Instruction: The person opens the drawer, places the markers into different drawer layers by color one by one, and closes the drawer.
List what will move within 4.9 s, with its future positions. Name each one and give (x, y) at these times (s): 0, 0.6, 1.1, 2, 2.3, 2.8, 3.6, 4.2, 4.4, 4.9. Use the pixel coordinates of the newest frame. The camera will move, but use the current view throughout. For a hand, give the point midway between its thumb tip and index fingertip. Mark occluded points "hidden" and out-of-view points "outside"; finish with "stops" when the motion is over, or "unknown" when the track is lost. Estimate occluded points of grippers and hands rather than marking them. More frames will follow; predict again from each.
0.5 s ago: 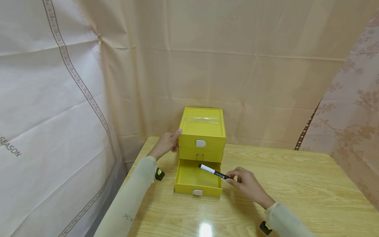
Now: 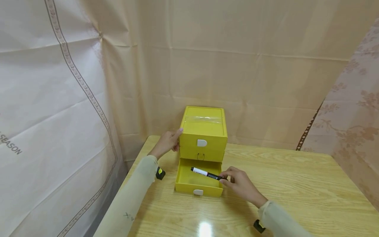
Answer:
black and white marker: (207, 174) (202, 176) (200, 178) (206, 185) (208, 185) hidden hidden hidden hidden hidden
right hand: (219, 180) (214, 181) (213, 183) (213, 184) (213, 184) (214, 181) (215, 190) (209, 203) (207, 203) (203, 198)

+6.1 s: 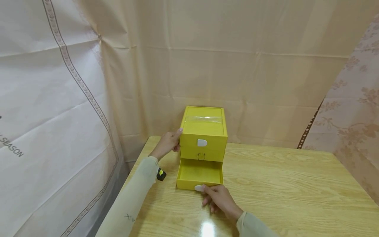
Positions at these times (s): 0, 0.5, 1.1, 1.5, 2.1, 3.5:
yellow drawer with white handle: (200, 180) (201, 175) (201, 170) (201, 166) stops
right hand: (202, 190) (203, 184) (204, 176) (204, 171) (204, 169) (203, 168)

